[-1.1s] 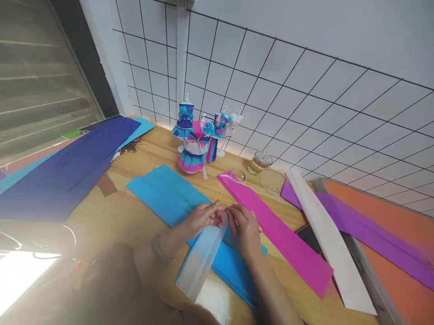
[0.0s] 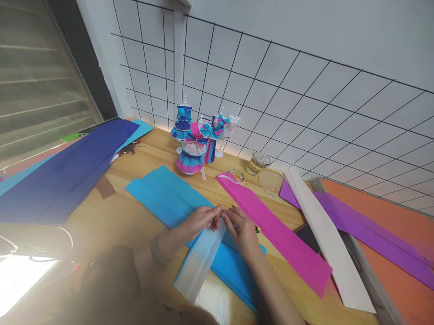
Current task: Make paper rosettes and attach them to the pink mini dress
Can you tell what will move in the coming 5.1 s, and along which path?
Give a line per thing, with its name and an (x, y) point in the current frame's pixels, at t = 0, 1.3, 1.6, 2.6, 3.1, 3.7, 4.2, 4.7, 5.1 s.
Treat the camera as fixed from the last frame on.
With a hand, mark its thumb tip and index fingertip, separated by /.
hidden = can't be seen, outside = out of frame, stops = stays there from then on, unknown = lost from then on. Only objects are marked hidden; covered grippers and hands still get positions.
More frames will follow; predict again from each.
white paper strip with blue edge: (201, 258) (202, 255) (208, 245) (222, 215) (217, 197) (212, 194) (215, 196) (215, 196) (219, 204)
left hand: (221, 206)/(222, 222) (215, 219)/(216, 202) (219, 211)/(217, 198) (219, 207)/(217, 206) (210, 195)/(206, 194) (205, 192)/(207, 192) (207, 194)/(207, 193) (206, 192)/(206, 189) (206, 192)/(211, 190)
right hand: (225, 216)/(219, 213) (278, 212)/(276, 203) (261, 206)/(260, 216) (219, 228)/(220, 211) (233, 213)/(238, 198) (237, 198)/(237, 184) (239, 202)/(237, 189) (244, 202)/(241, 190) (244, 198)/(240, 191)

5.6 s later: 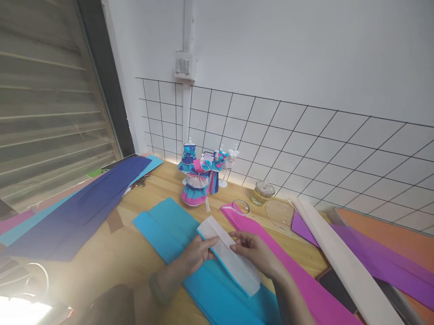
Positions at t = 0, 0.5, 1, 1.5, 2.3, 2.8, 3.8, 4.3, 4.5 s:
white paper strip with blue edge: (229, 255) (229, 252) (230, 258) (231, 254) (231, 253) (235, 252) (251, 241) stops
left hand: (219, 238)/(226, 236) (218, 237)/(225, 236) (216, 234)/(222, 235) (219, 237)/(221, 236) (219, 236)/(221, 238) (218, 235)/(217, 241) (210, 226)/(212, 225) (218, 231)/(220, 233) (216, 231)/(217, 232)
right hand: (232, 245)/(227, 240) (234, 242)/(230, 235) (233, 245)/(230, 238) (235, 245)/(232, 235) (237, 248)/(233, 236) (243, 242)/(238, 233) (268, 235)/(265, 229) (254, 226)/(249, 217) (239, 188)/(236, 183)

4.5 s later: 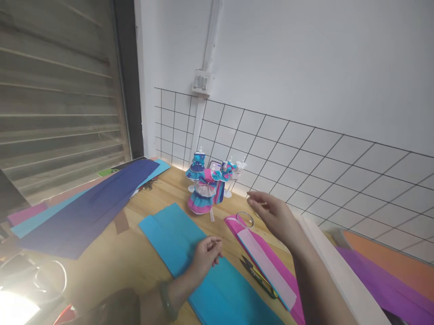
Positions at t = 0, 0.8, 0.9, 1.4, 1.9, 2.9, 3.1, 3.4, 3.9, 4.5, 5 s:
white paper strip with blue edge: (267, 267) (267, 267) (267, 267) (267, 267) (267, 267) (267, 267) (267, 267) (267, 267) (267, 267) (259, 254) (228, 249)
left hand: (223, 242)/(223, 244) (221, 242)/(219, 253) (221, 242)/(219, 253) (222, 242)/(220, 254) (222, 241)/(219, 253) (221, 241)/(219, 254) (222, 241)/(219, 254) (222, 242)/(221, 254) (235, 304)/(241, 277) (235, 309)/(240, 277) (231, 259)/(236, 262)
right hand: (250, 201)/(247, 196) (216, 166)/(212, 167) (216, 166)/(212, 168) (212, 165)/(215, 168) (211, 165)/(217, 169) (210, 166)/(216, 170) (210, 165)/(214, 164) (218, 167)/(219, 163) (269, 262)/(265, 259) (261, 267)/(261, 273) (235, 268)/(234, 272)

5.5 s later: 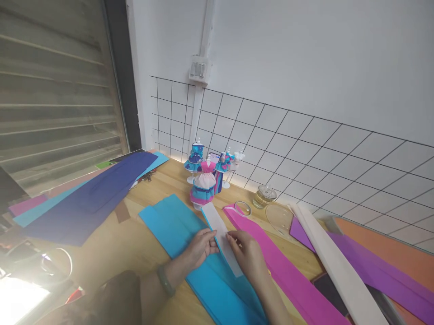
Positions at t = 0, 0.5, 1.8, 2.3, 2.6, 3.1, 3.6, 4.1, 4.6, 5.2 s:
white paper strip with blue edge: (221, 238) (232, 250) (234, 249) (236, 246) (235, 245) (232, 240) (231, 238) (223, 228) (222, 227) (215, 220)
yellow and black thread snips: (248, 254) (248, 254) (248, 254) (248, 254) (248, 254) (248, 254) (248, 254) (248, 254) (258, 261) (253, 241)
left hand: (219, 231)/(216, 236) (223, 236)/(226, 242) (227, 240)/(229, 245) (225, 238)/(229, 239) (226, 240)/(228, 239) (226, 240)/(229, 240) (227, 241)/(228, 243) (222, 232)/(220, 235) (219, 230)/(218, 232) (215, 228)/(214, 224)
right hand: (229, 236)/(226, 236) (236, 235)/(228, 233) (237, 234)/(234, 242) (234, 239)/(233, 243) (235, 239)/(234, 243) (236, 236)/(234, 241) (241, 232)/(236, 237) (265, 239)/(263, 243) (253, 259)/(253, 257) (251, 231)/(252, 243)

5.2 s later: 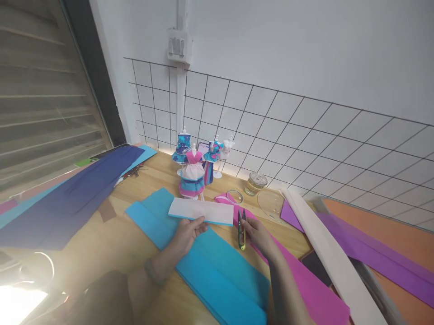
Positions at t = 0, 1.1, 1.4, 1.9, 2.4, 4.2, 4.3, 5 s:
white paper strip with blue edge: (201, 212) (223, 247) (213, 231) (224, 229) (226, 249) (238, 236) (235, 236) (207, 227)
large light blue crepe paper sheet: (198, 253) (198, 253) (198, 253) (198, 253) (195, 261) (194, 271) (194, 273) (186, 271)
yellow and black thread snips: (241, 229) (245, 226) (239, 228) (252, 234) (257, 238) (271, 241) (266, 240) (248, 245)
left hand: (204, 219)/(204, 215) (221, 250)/(218, 259) (217, 234)/(214, 231) (218, 241)/(216, 236) (180, 277)/(192, 256) (203, 261)/(207, 256) (209, 261)/(211, 259) (202, 219)/(204, 216)
right hand: (241, 219)/(242, 230) (238, 231)/(243, 234) (235, 227)/(232, 242) (243, 238)/(244, 239) (256, 244)/(254, 236) (259, 241)/(268, 252) (254, 241)/(262, 251) (236, 248)/(239, 254)

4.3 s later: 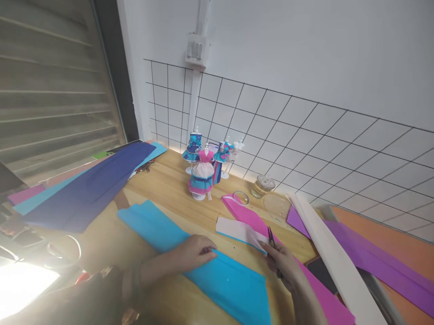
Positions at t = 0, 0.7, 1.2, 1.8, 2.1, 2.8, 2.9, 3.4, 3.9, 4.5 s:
white paper strip with blue edge: (241, 235) (214, 224) (203, 212) (201, 212) (209, 219) (218, 219) (216, 220) (213, 222) (210, 222) (209, 221)
large light blue crepe paper sheet: (201, 265) (194, 263) (187, 254) (185, 250) stops
yellow and black thread snips: (272, 241) (255, 244) (231, 263) (243, 239) (242, 236) (251, 237) stops
left hand: (216, 256)/(217, 254) (210, 215)/(212, 213) (199, 206)/(201, 204) (199, 205)/(200, 202) (207, 213)/(212, 211) (215, 223)/(214, 224) (216, 224)/(218, 224) (216, 229)/(219, 228) stops
right hand: (260, 241)/(268, 252) (242, 246)/(245, 252) (229, 280)/(226, 252) (232, 238)/(229, 242) (228, 236)/(232, 244) (238, 235)/(242, 244) (236, 235)/(241, 244) (236, 235)/(244, 247) (236, 235)/(244, 245) (237, 234)/(241, 241)

